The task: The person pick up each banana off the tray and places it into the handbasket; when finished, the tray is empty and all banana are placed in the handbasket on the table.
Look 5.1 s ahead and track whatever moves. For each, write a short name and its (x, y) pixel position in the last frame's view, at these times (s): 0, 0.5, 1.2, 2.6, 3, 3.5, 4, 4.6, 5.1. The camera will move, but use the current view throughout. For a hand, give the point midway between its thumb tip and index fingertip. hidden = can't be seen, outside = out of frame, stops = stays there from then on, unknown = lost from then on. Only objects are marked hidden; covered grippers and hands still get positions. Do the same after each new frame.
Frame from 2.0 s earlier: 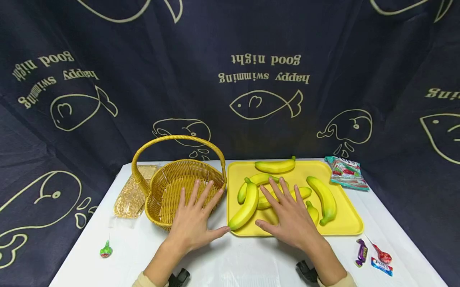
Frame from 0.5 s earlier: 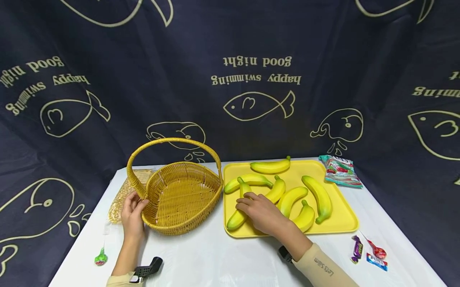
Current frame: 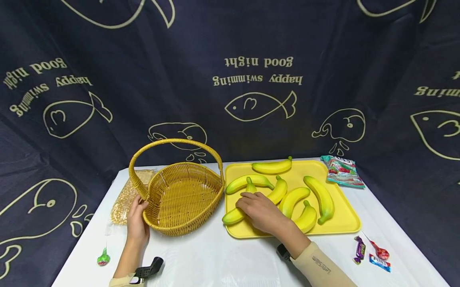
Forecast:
yellow banana: (241, 210) (244, 209) (199, 189) (179, 180) (184, 186) (184, 188) (180, 187) (183, 187) (183, 187)
left hand: (145, 196) (145, 196) (145, 196) (149, 204) stops
right hand: (242, 210) (239, 209) (194, 190) (176, 183) (185, 186) (182, 190) (179, 184) (190, 182) (241, 175)

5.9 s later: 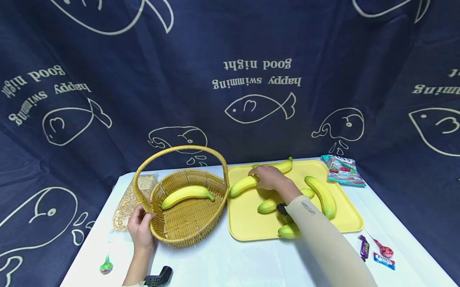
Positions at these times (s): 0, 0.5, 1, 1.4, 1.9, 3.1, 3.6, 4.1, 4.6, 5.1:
yellow banana: (251, 181) (249, 177) (203, 192) (187, 191) (184, 197) (188, 199) stops
yellow banana: (279, 167) (279, 167) (279, 167) (279, 167) (279, 167) (279, 167) (274, 169) (271, 169) (268, 171) (254, 173)
right hand: (254, 181) (252, 178) (215, 193) (197, 191) (195, 195) (200, 191) (242, 176) (277, 168) (270, 169) (255, 175)

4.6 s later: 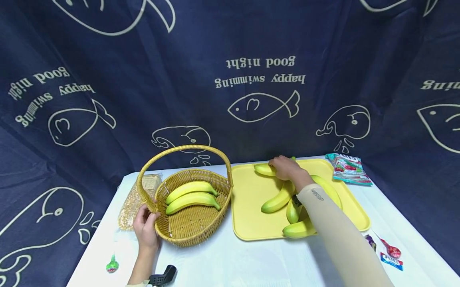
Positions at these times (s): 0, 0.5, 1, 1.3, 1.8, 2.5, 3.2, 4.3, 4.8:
yellow banana: (272, 170) (257, 172) (255, 189) (232, 197) (194, 204) (188, 222) (192, 227) stops
yellow banana: (281, 199) (281, 199) (281, 199) (281, 199) (281, 199) (281, 199) (281, 199) (278, 201) (256, 197)
right hand: (274, 168) (259, 174) (256, 189) (237, 199) (188, 205) (188, 223) (185, 211) (279, 200) (255, 200)

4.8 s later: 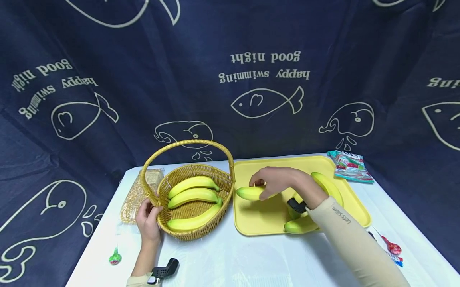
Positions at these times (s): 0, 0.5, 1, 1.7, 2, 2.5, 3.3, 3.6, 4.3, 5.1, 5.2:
yellow banana: (259, 193) (215, 198) (194, 199) (192, 208) (197, 208) stops
yellow banana: (301, 197) (301, 197) (301, 197) (301, 197) (301, 197) (301, 197) (300, 200) (291, 200) (267, 200) (229, 201) (220, 198)
right hand: (258, 196) (216, 199) (189, 199) (185, 210) (188, 205) (211, 195) (297, 190) (288, 191) unknown

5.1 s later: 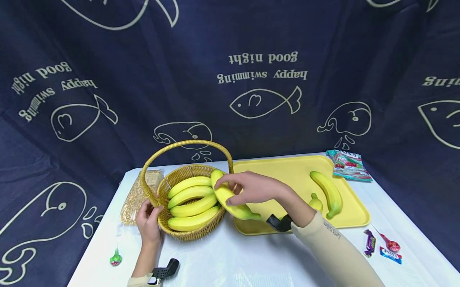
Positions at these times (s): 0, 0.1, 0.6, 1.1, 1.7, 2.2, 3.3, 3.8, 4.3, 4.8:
yellow banana: (228, 200) (219, 197) (183, 197) (169, 204) stops
yellow banana: (315, 206) (315, 206) (315, 206) (315, 206) (315, 206) (315, 206) (288, 208) (235, 196) (194, 189) (187, 198)
right hand: (222, 197) (211, 193) (174, 187) (167, 193) (171, 187) (203, 186) (288, 210) (227, 189) (184, 172) (183, 181)

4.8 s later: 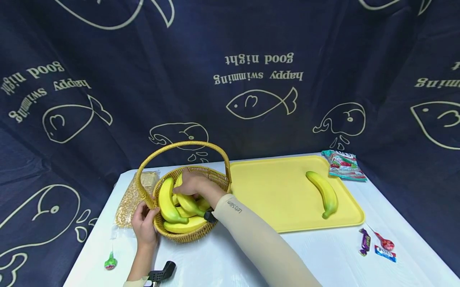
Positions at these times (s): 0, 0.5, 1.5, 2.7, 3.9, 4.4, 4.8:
yellow banana: (326, 192) (326, 192) (326, 192) (326, 192) (315, 193) (307, 190) (300, 192)
right hand: (179, 182) (175, 188) (177, 188) (233, 186) (320, 189) (311, 192) (297, 191)

